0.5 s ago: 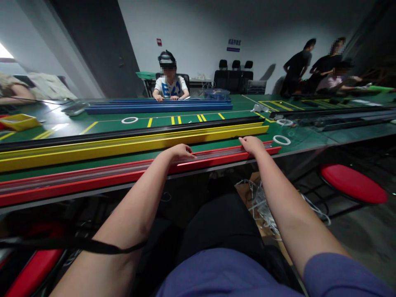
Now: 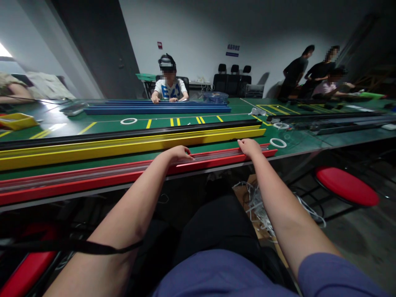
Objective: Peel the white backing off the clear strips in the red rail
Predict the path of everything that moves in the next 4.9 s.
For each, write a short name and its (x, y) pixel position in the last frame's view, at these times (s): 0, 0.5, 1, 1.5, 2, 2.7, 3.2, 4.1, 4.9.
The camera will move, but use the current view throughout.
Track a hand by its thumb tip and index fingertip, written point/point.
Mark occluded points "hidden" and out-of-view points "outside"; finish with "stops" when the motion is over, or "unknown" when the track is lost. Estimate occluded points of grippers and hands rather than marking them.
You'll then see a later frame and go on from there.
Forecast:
long red channel rail: (133, 172) (139, 171) (143, 170) (146, 169) (146, 170) (147, 169) (144, 171) (147, 171) (184, 171)
left hand: (193, 161)/(190, 156) (194, 160)/(190, 157) (194, 160)/(190, 157) (195, 160)/(191, 160) (195, 159)/(190, 160) (199, 158)/(192, 159) (197, 158)/(193, 159) (198, 162)/(193, 158) (191, 165)/(188, 165)
right hand: (238, 140)/(240, 148) (234, 142)/(240, 147) (216, 157)/(216, 154) (207, 158)/(207, 157) (206, 159)/(209, 157) (206, 158)/(207, 158) (219, 151)/(222, 151) (266, 146)/(270, 148) (259, 161)/(260, 159)

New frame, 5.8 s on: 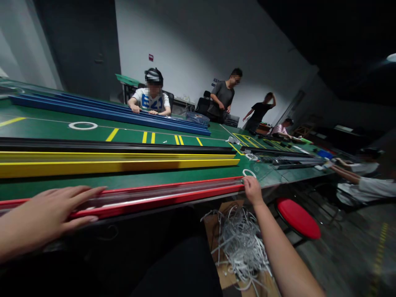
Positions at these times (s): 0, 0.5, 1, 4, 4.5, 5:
long red channel rail: (121, 202) hidden hidden (178, 194) (228, 187) (235, 186)
white tape roll: (249, 173) (244, 170) (222, 155) stops
right hand: (242, 180)/(241, 179) (243, 172)/(245, 171) (221, 159)/(224, 157) (224, 178)/(226, 184) (181, 182)/(182, 184) (180, 180)/(186, 187)

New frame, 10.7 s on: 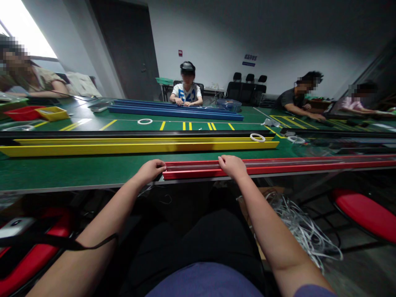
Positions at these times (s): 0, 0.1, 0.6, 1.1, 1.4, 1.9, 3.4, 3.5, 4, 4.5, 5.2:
long red channel rail: (280, 166) (280, 166) (281, 167) (280, 166) (280, 166) (280, 166) (276, 165) (275, 165) (275, 164) (275, 164) (269, 164)
white backing strip: hidden hidden hidden hidden hidden hidden (170, 167) (171, 167) (178, 165) (179, 165) (187, 169)
left hand: (167, 168)/(166, 170) (167, 168)/(166, 170) (164, 169)/(166, 169) (161, 168)/(167, 167) (162, 168)/(167, 168) (164, 167)/(166, 167) (168, 168)/(164, 171) (169, 168)/(166, 171) (172, 165)/(168, 168) (173, 166)/(169, 169) (185, 172)/(187, 171)
right hand: (219, 158)/(222, 164) (219, 158)/(222, 165) (219, 158)/(222, 165) (219, 158)/(222, 164) (219, 158)/(222, 164) (219, 158)/(222, 164) (219, 158)/(223, 164) (219, 158)/(223, 164) (219, 158)/(222, 164) (220, 157)/(221, 160) (187, 172)/(186, 169)

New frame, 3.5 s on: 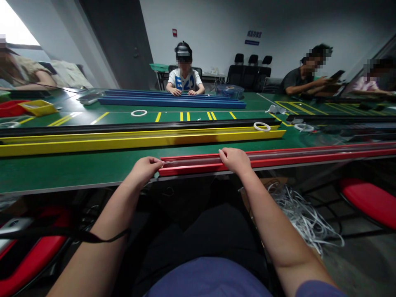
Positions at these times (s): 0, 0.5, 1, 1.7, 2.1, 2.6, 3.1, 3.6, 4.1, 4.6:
white backing strip: (168, 162) (175, 160) (176, 161) (185, 165) (178, 163) stops
left hand: (166, 163)/(162, 166) (168, 160)/(164, 164) (169, 162)/(165, 164) (182, 169)/(185, 167) (170, 168)/(169, 165) (178, 168)/(183, 165) (166, 171)/(164, 173) (165, 174)/(168, 173) (159, 181)/(158, 189) (164, 183)/(170, 184)
right hand: (220, 151)/(224, 157) (219, 151)/(223, 157) (220, 150)/(222, 153) (185, 167)/(184, 165) stops

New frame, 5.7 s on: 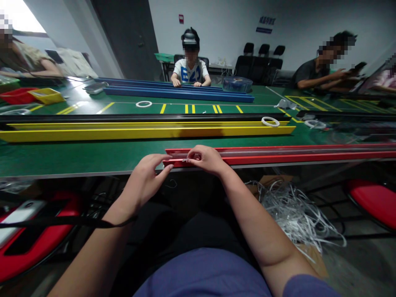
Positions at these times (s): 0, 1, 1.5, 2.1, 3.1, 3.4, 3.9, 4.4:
long red channel rail: (287, 153) (292, 154) (293, 155) (279, 155) (239, 156) (230, 156) (219, 157) (216, 158)
white backing strip: (184, 160) (203, 155) (212, 152) (191, 154) (155, 155) (157, 154) (166, 167) (168, 169)
left hand: (172, 166)/(172, 159) (196, 162)/(186, 152) (196, 163)/(187, 152) (158, 153)/(155, 151) unknown
right hand: (188, 160)/(188, 159) (199, 157)/(202, 157) (223, 150)/(218, 145) (204, 156)/(201, 155) (168, 155)/(168, 154) (172, 157)/(171, 157) (179, 174)/(179, 168) (182, 185)/(182, 185)

